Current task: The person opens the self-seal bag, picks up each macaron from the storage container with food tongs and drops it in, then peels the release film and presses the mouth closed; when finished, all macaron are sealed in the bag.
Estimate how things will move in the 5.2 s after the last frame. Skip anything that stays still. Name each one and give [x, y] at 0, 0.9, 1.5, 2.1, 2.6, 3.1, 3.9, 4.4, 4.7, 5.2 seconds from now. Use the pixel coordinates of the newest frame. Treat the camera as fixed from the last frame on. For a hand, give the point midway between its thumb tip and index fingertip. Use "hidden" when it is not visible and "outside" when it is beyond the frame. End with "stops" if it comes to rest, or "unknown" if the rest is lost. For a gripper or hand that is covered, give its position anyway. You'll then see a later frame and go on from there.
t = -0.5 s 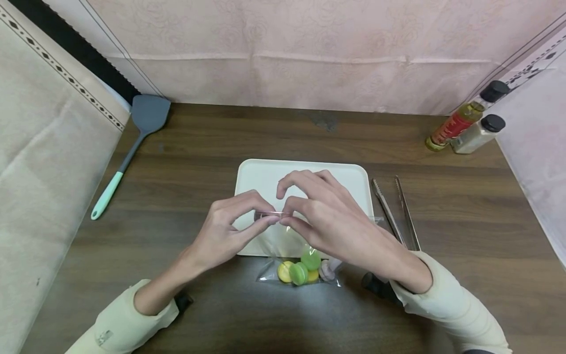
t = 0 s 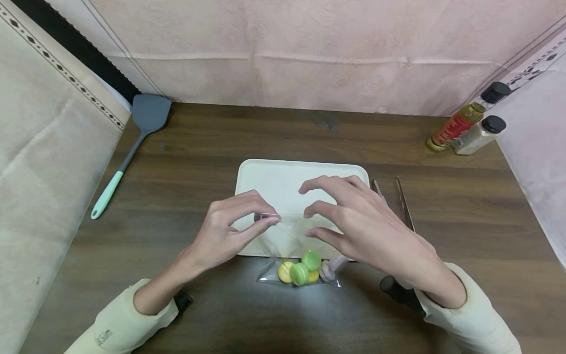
clear self-seal bag of macarons: [302, 252] [302, 253] [305, 251] [306, 252] [306, 251] [306, 252] [307, 252] [307, 252] [308, 252] [309, 262]
right hand: [305, 225] [306, 226] [323, 229] [328, 230] [322, 230] [330, 233] [339, 231] [352, 231] [365, 236] [378, 269]

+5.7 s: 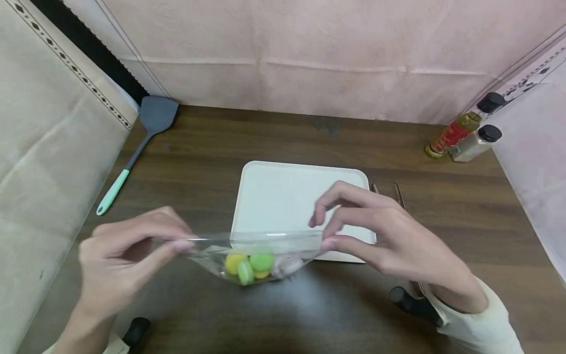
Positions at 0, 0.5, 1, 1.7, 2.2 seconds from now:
clear self-seal bag of macarons: [255, 257] [187, 214] [176, 211] [181, 197] [191, 185]
left hand: [188, 244] [118, 193] [103, 192] [131, 171] [161, 144]
right hand: [322, 249] [234, 208] [221, 203] [222, 177] [232, 152]

